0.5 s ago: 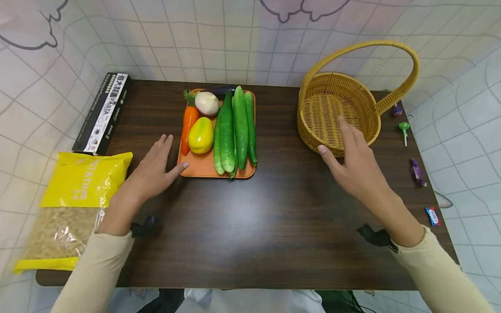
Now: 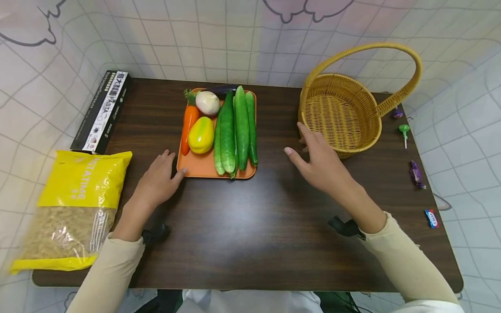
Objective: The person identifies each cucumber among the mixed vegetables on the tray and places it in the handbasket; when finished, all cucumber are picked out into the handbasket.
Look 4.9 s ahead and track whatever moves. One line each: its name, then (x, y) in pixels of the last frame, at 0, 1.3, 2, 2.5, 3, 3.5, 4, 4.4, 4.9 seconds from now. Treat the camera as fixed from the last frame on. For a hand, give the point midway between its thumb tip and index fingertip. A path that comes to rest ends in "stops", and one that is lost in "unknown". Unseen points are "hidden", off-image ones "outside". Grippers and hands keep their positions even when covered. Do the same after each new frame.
green cucumber: (242, 127) (241, 127) (244, 126) (255, 121) (310, 137) (344, 129) (334, 116) (326, 117) (320, 120)
right hand: (290, 137) (239, 121) (243, 121) (256, 117) (308, 133) (339, 122) (326, 111) (319, 115) (314, 115)

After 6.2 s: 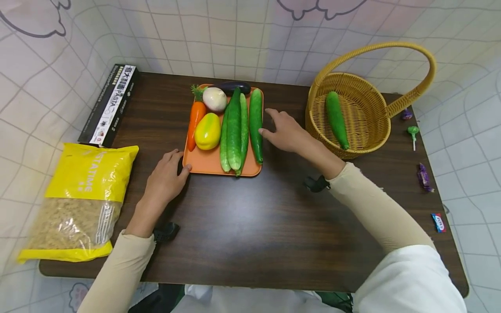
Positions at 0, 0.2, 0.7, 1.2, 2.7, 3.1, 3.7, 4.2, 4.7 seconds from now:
green cucumber: (256, 124) (256, 124) (255, 124) (257, 125) (341, 150) (356, 130) (332, 119) (327, 120) (327, 120)
right hand: (262, 121) (256, 119) (250, 120) (250, 121) (339, 146) (347, 120) (322, 116) (316, 112) (265, 117)

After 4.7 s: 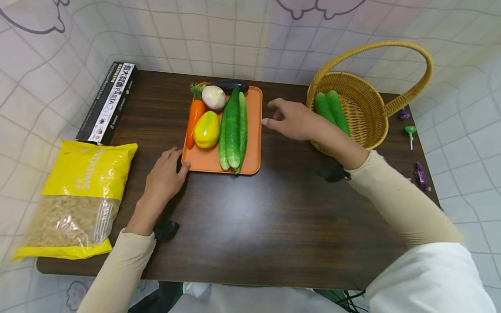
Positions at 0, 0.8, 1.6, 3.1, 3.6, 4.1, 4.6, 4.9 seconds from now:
green cucumber: (233, 128) (232, 128) (236, 125) (247, 128) (290, 126) (357, 139) (372, 129) (362, 122)
right hand: (264, 115) (226, 122) (234, 117) (249, 120) (290, 126) (352, 134) (362, 121) (351, 116)

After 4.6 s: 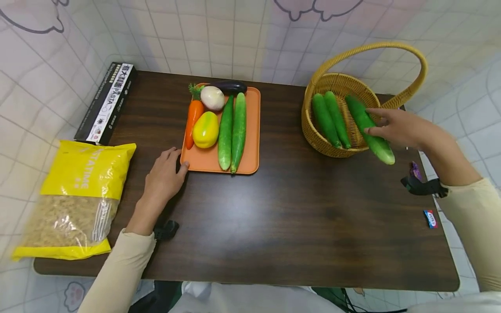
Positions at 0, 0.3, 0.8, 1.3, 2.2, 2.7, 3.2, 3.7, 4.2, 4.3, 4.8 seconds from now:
green cucumber: (369, 129) (359, 122) (351, 121) stops
green cucumber: (240, 132) (240, 132) (240, 132) (240, 132) (242, 132) (246, 131) (250, 126) (279, 138) (347, 147) (362, 140) (372, 124)
right hand: (359, 120) (348, 116) (342, 106) (279, 126) (235, 126) (240, 126) (247, 120) (276, 132) (342, 141) (354, 132) (361, 116)

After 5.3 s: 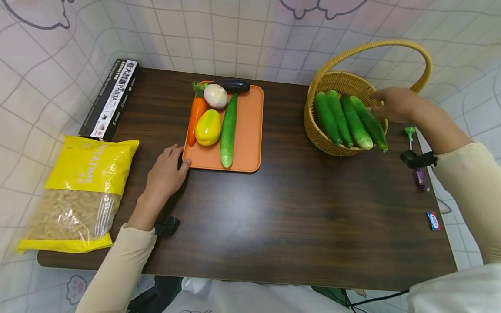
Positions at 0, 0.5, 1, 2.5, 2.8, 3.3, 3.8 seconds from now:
green cucumber: (229, 131) (229, 131) (229, 131) (236, 133) (238, 135) (261, 140) (318, 157)
right hand: (364, 103) (314, 107) (240, 119) (230, 127) (232, 129) (257, 135) (312, 150)

